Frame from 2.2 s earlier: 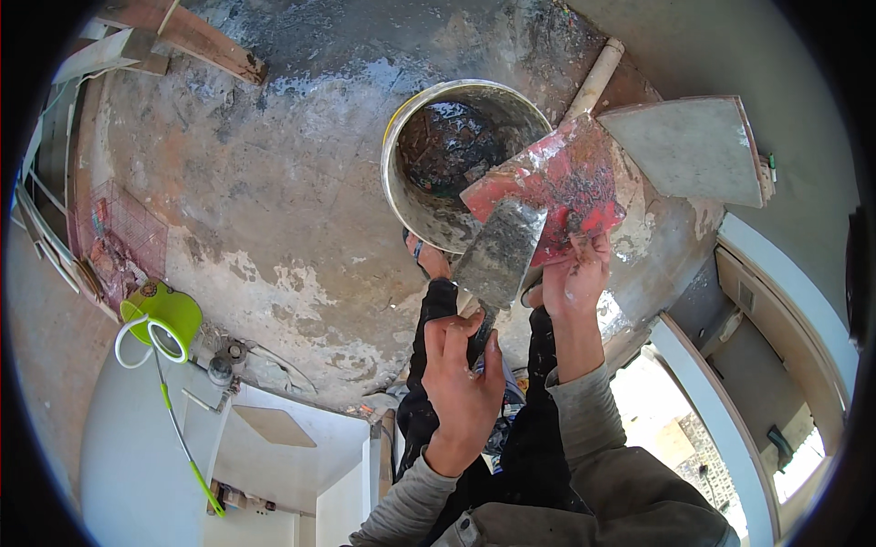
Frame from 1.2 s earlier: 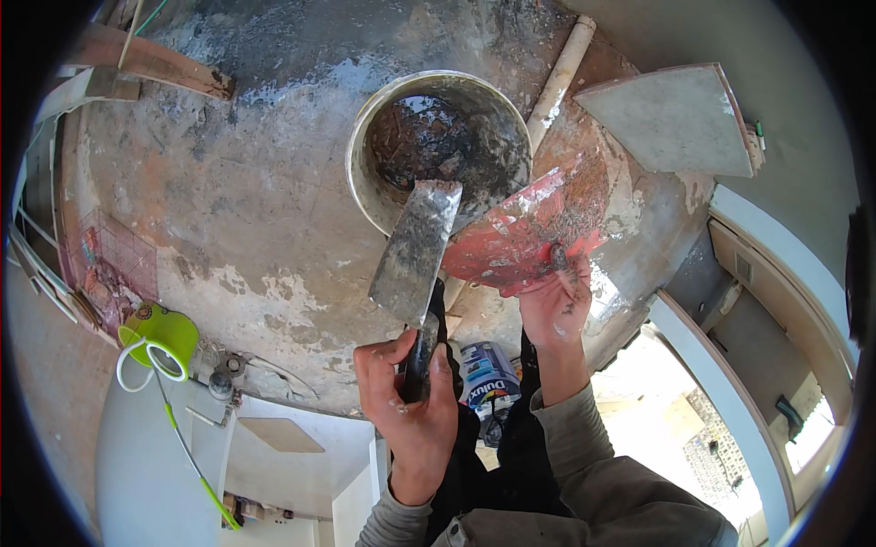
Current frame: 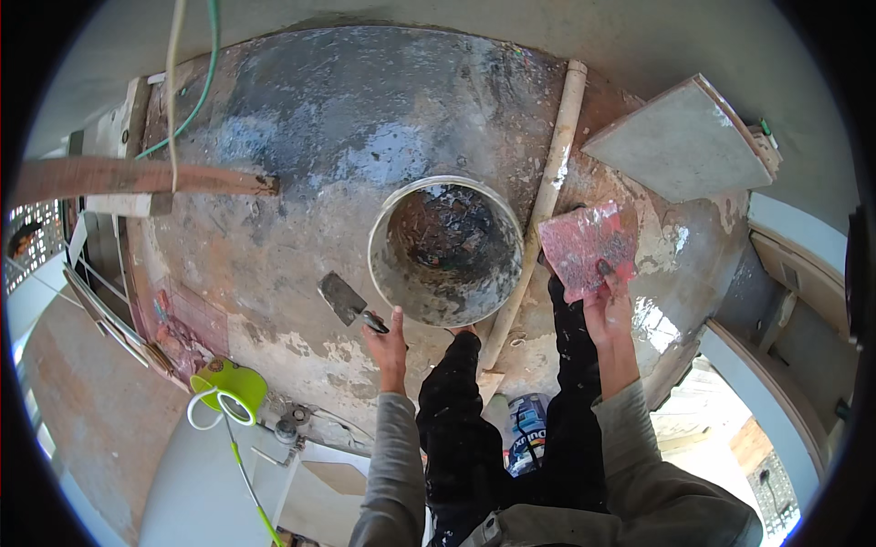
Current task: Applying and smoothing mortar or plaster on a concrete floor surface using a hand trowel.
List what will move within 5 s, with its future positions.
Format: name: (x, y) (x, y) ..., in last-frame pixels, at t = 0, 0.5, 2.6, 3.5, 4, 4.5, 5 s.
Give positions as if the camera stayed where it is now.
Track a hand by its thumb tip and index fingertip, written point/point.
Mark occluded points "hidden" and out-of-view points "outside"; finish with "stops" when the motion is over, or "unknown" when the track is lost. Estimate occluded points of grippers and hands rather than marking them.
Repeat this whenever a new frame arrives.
metal trowel with dark handle: (348, 302) (371, 197) (474, 93) (488, 143) (542, 112) (555, 157) (540, 132)
red plastic scraper: (590, 248) (563, 168) (518, 179) (522, 177) (531, 229) (549, 230) (542, 217)
large mortar-stained plastic bucket: (446, 252) (475, 167) (390, 94) stops
left hand: (400, 316)/(383, 318) (414, 219)/(392, 211) (499, 126)/(490, 130) (493, 161)/(492, 173) (544, 132)/(541, 147) (553, 155)/(553, 171) (535, 138)/(536, 152)
right hand: (607, 270)/(610, 253) (564, 177)/(567, 172) (521, 182)/(527, 182) (526, 182)/(529, 184) (536, 232)/(536, 239) (540, 227)/(540, 232) (545, 218)/(545, 224)

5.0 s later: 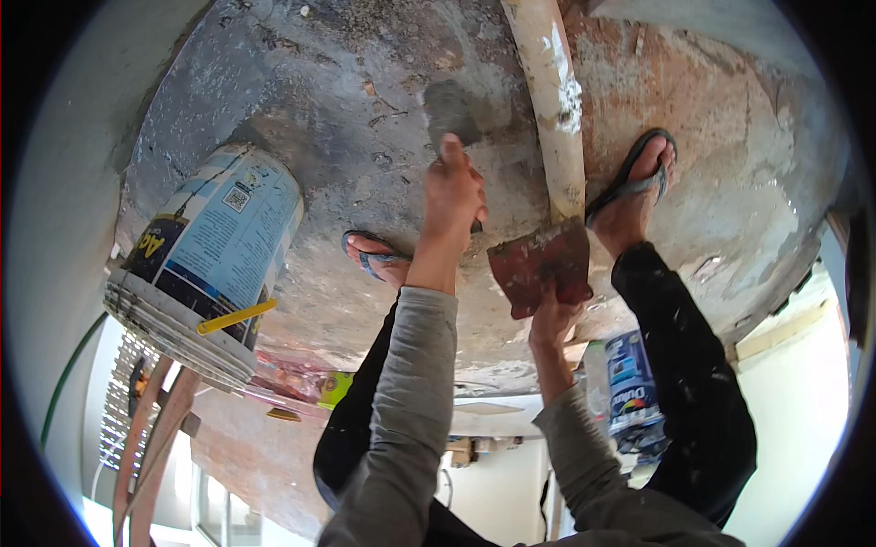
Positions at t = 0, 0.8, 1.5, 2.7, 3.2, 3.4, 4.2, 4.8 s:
metal trowel with dark handle: (452, 116) (330, 94) (363, 66) (464, 74) (376, 55) (426, 64) (434, 41) (462, 87)
red plastic scraper: (541, 267) (532, 271) (538, 273) (530, 267) (527, 280) (527, 269) (526, 268) (514, 260)
left hand: (448, 143)/(467, 176) (390, 127)/(402, 136) (420, 106)/(412, 115) (460, 107)/(433, 106) (431, 104)/(406, 110) (430, 100)/(401, 104) (441, 92)/(410, 96) (435, 135)/(414, 125)
right hand: (545, 275)/(552, 272) (542, 277)/(548, 276) (544, 280)/(553, 278) (537, 275)/(545, 275) (530, 282)/(539, 277) (530, 278)/(541, 275) (528, 276)/(539, 271) (520, 273)/(533, 267)

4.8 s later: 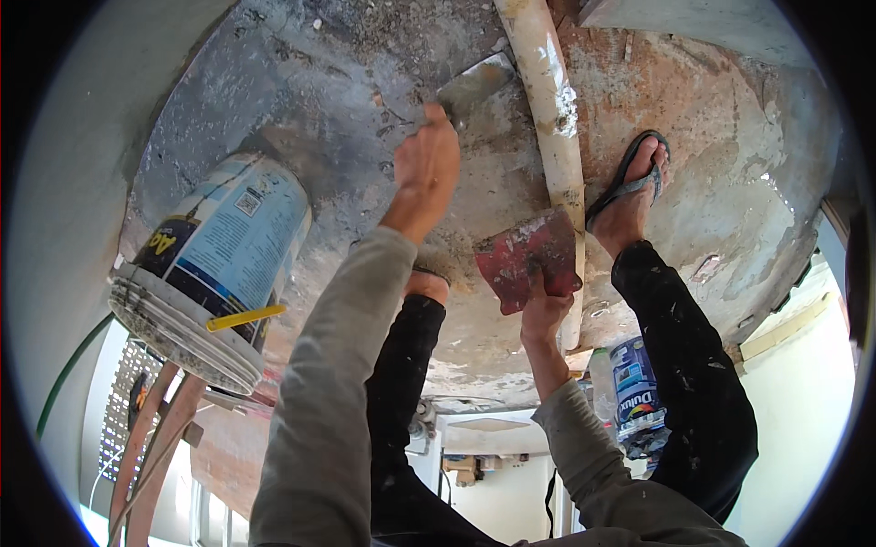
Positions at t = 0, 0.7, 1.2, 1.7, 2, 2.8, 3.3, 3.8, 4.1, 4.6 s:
metal trowel with dark handle: (469, 90) (307, 219) (270, 207) (339, 271) (351, 278) (281, 280) (301, 288) (322, 295) (326, 284) (311, 263)
red plastic scraper: (528, 260) (425, 41) outside (143, 164) (82, 414) (269, 58) (257, 19) (90, 410) (402, 104) outside
left hand: (446, 137)/(425, 129) (355, 269)/(350, 262) (314, 258)/(307, 254) (378, 298)/(372, 303) (394, 311)/(389, 324) (316, 288)/(322, 297) (332, 318)/(331, 318) (342, 333)/(349, 329) (366, 310)/(363, 308) (348, 282)/(347, 285)
right hand: (535, 271)/(548, 266) (429, 39)/(431, 43) outside (148, 174)/(148, 149) (116, 423)/(86, 405) (279, 48)/(293, 39) (261, 22)/(265, 10) (109, 420)/(83, 407) (402, 99)/(414, 88) outside

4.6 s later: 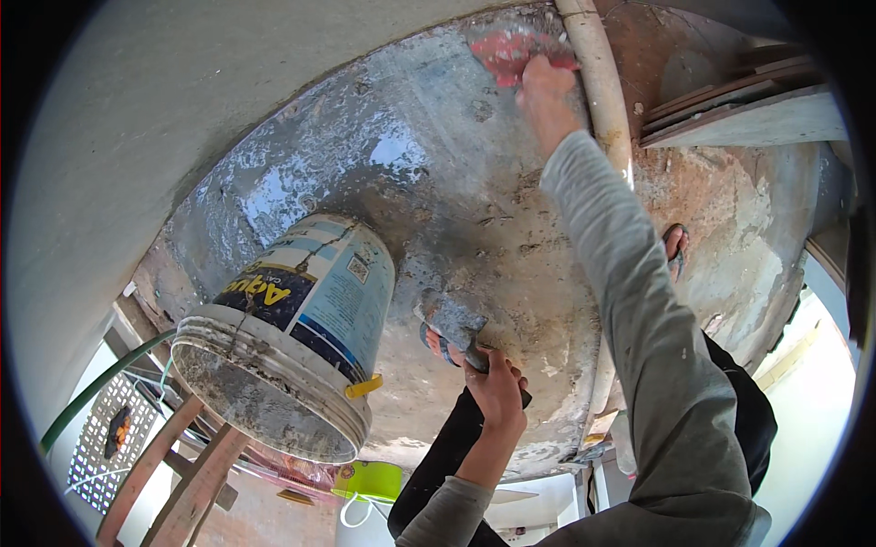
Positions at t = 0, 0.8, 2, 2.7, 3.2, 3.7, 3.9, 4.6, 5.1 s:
metal trowel with dark handle: (456, 327) (470, 343) (433, 362) (436, 498) (327, 502) (330, 507) (329, 511) (357, 473) (328, 348)
red plastic scraper: (520, 52) (196, 493) (341, 110) (251, 542) outside outside outside (254, 320) (235, 278)
large mortar-stained plastic bucket: (287, 336) (287, 336) (287, 336) (287, 336) (304, 373) (340, 404) (342, 421) (360, 420) (360, 420)
left hand: (500, 345)/(493, 349) (530, 372)/(531, 369) (468, 381)/(465, 375) (465, 521)/(475, 525) (336, 493)/(341, 489) (340, 507)/(341, 503) (342, 509)/(341, 508) (389, 501)/(396, 490) (345, 352)/(353, 346)
right hand: (539, 53)/(548, 51) (253, 469)/(210, 463) (350, 111)/(366, 99) (280, 546)/(242, 545) outside outside outside (245, 312)/(247, 319) (228, 263)/(228, 269)

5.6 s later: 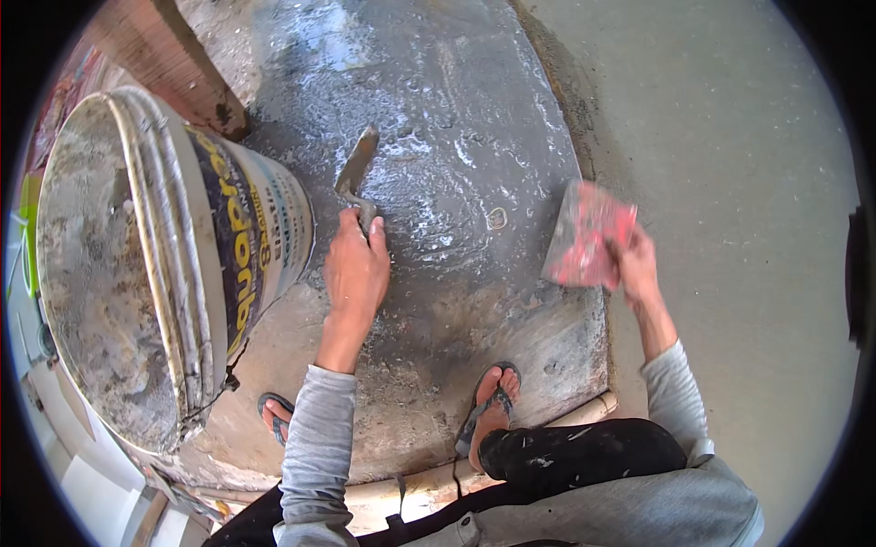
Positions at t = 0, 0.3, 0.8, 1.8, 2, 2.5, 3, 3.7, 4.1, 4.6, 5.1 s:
metal trowel with dark handle: (357, 171) (355, 117) (459, 113) (382, 366) (400, 376) (371, 323) (357, 335) (356, 319) (351, 253) (357, 162) (449, 114)
red plastic scraper: (590, 237) (574, 265) (505, 127) hidden hidden (327, 24) (401, 84) (450, 53) (489, 102) (578, 249) (508, 161)
left hand: (374, 219)/(355, 213) (375, 159)/(358, 161) (470, 159)/(453, 157) (419, 386)/(395, 370) (416, 380)/(390, 367) (404, 377)/(383, 367) (395, 383)/(377, 373) (385, 368)/(370, 360) (381, 305)/(362, 297) (376, 209)/(359, 208) (460, 153)/(442, 151)
right hand: (613, 235)/(613, 217) (588, 271)/(590, 258) (512, 129)/(515, 116) unknown

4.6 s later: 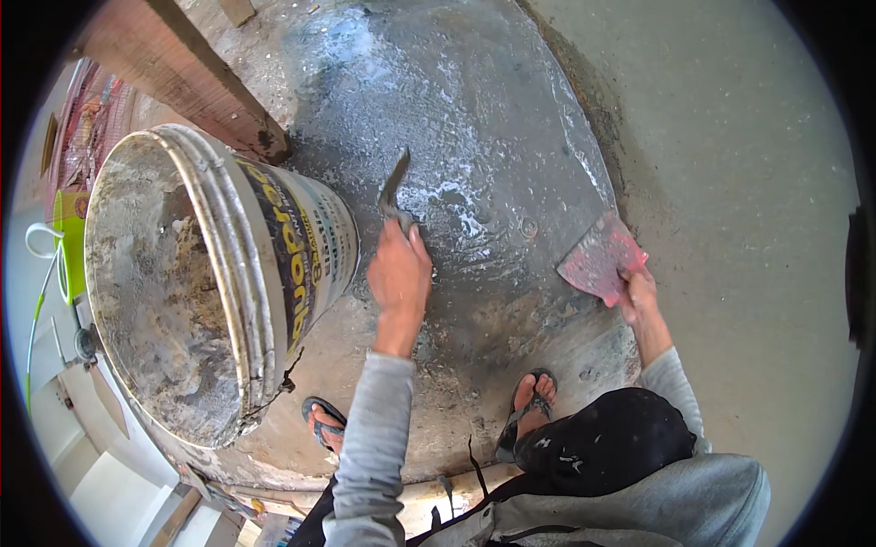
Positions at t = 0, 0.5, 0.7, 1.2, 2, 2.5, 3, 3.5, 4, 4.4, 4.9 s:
metal trowel with dark handle: (394, 189) (475, 140) (482, 146) (424, 310) (459, 366) (418, 290) (378, 204) (405, 171) (396, 352) (449, 359) (389, 261)
red plastic scraper: (602, 258) (533, 178) (521, 168) (484, 139) hidden (464, 93) (576, 180) (447, 159) (397, 42) hidden (443, 28)
left hand: (414, 231)/(398, 229) (487, 176)/(470, 175) (500, 189)/(482, 188) (457, 362)/(436, 352) (476, 370)/(451, 360) (451, 338)/(429, 332) (411, 241)/(392, 237) (439, 220)/(412, 213) (446, 401)/(421, 387) (487, 384)/(460, 368) (417, 315)/(397, 303)
right hand: (623, 269)/(622, 248) (536, 181)/(537, 162) (522, 177)/(528, 155) (518, 136)/(516, 98) (77, 383)/(45, 350) (490, 105)/(463, 101) (594, 173)/(592, 156) (449, 156)/(446, 142) outside (37, 347)/(34, 329) (528, 72)/(508, 51)

